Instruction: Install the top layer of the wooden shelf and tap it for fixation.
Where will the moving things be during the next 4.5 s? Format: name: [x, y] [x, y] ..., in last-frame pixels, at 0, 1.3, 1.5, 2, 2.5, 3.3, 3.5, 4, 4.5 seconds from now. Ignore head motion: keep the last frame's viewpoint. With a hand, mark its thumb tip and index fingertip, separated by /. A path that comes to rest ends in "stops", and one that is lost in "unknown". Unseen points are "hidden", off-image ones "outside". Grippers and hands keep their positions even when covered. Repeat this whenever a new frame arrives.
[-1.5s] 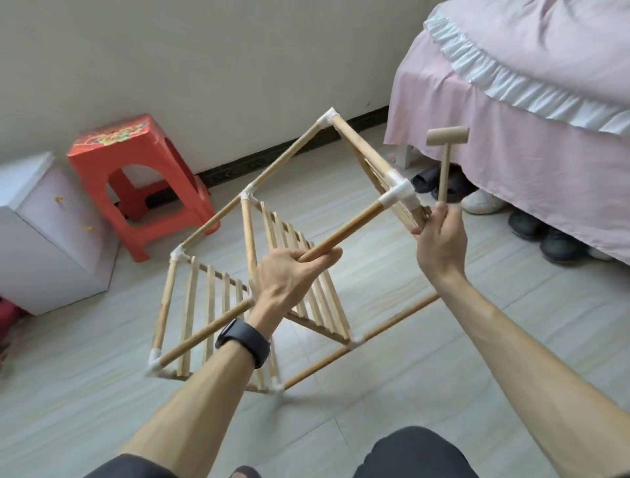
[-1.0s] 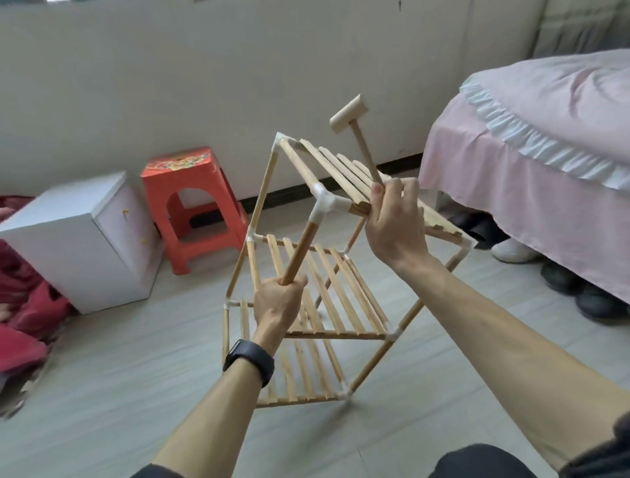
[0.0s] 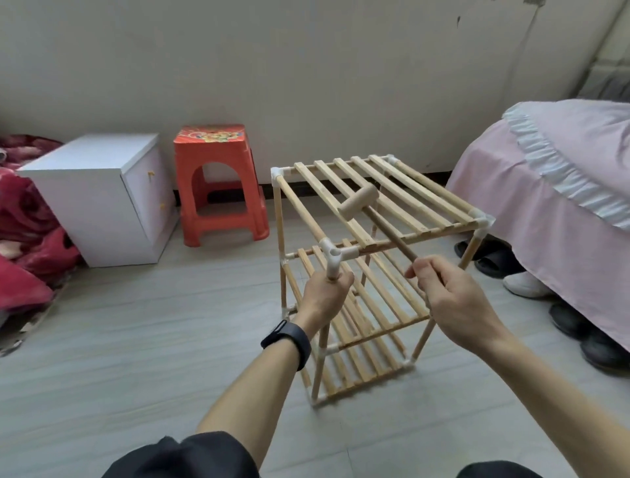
three-tier wooden slatted shelf: [359, 276] [346, 282] [337, 281] [341, 271] [343, 277] [322, 283] [310, 295] [312, 273] [307, 278]
small wooden mallet: [384, 227] [397, 228] [435, 225] [504, 246] [485, 256] [470, 236] [442, 225] [442, 191] [467, 155]
left hand: [351, 272]/[343, 288] [282, 258]/[272, 271] [269, 253]/[230, 215] [379, 229]/[397, 199] [377, 235]/[397, 205] [345, 259]/[377, 219] [301, 282]/[351, 239] [385, 215]/[371, 187] [378, 217]/[366, 196]
right hand: [416, 258]/[404, 274] [427, 260]/[424, 272] [456, 263]/[453, 277] [547, 270]/[532, 294] [524, 273]/[523, 303] [504, 259]/[491, 290] [468, 249]/[456, 273] [465, 204]/[454, 229] [490, 180]/[479, 211]

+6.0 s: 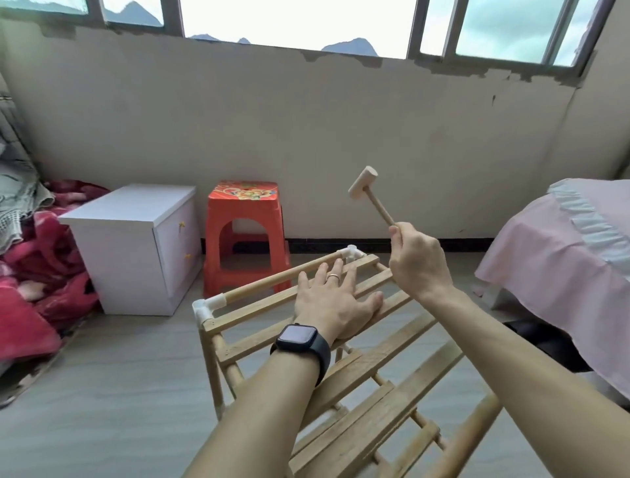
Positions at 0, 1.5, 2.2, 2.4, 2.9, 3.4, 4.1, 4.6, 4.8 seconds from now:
three-tier wooden slatted shelf: [349, 384] [339, 381] [339, 381] [339, 381] [339, 381] [339, 381] [365, 376] [421, 390] [420, 384]
small wooden mallet: [379, 205] [256, 295] [159, 414] [166, 450] outside outside stops
left hand: [380, 292]/[352, 262] [239, 281]/[222, 280] [149, 420]/[146, 433] [160, 451]/[158, 462] outside outside [319, 334]/[307, 297] [319, 333]/[292, 326] [329, 371]/[324, 378]
right hand: [395, 230]/[391, 244] [290, 381]/[324, 309] [318, 358]/[296, 301] [270, 460]/[259, 424] outside outside [363, 456]/[371, 429] [531, 435]/[515, 447] [518, 462]/[505, 461]

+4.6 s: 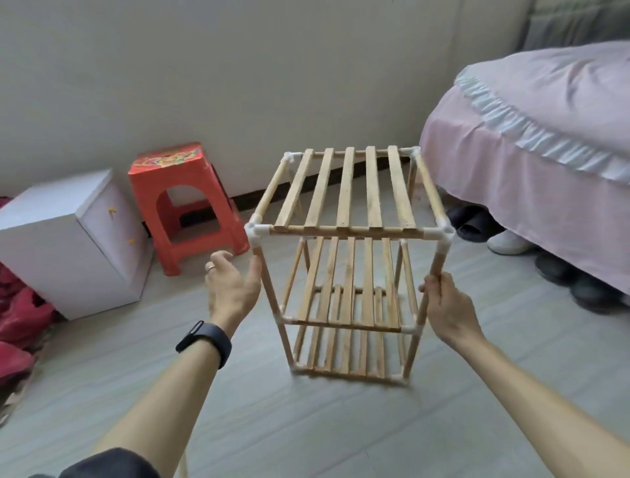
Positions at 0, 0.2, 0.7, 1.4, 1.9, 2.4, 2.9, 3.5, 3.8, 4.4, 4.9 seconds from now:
three-tier wooden slatted shelf: [349, 271] [352, 269] [349, 264] [347, 284] [350, 312] [345, 323] [343, 326] [340, 279] [335, 239] [328, 187] outside
left hand: [256, 254]/[233, 257] [277, 284]/[278, 293] [280, 307]/[284, 316] [282, 267]/[270, 278] [286, 276]/[287, 284] [267, 331]/[274, 339] [277, 409]/[280, 410] [238, 216]/[243, 221] [240, 170]/[249, 168] [261, 155]/[263, 173] outside
right hand: [431, 274]/[424, 287] [430, 297]/[425, 302] [416, 329]/[412, 337] [425, 267]/[423, 281] [417, 277]/[415, 290] [409, 320]/[420, 323] [438, 386]/[447, 386] [425, 190]/[429, 188] [414, 146]/[404, 154] [392, 149]/[392, 162] outside

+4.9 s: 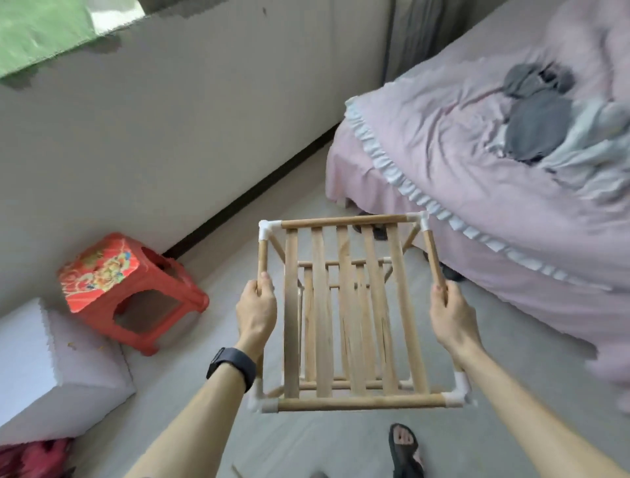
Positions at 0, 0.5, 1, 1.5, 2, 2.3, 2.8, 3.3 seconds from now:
three-tier wooden slatted shelf: [351, 315] outside outside outside outside outside outside outside
left hand: [263, 272]/[273, 290] [623, 266]/[608, 296] outside outside outside outside outside outside
right hand: [437, 284]/[433, 300] outside unknown

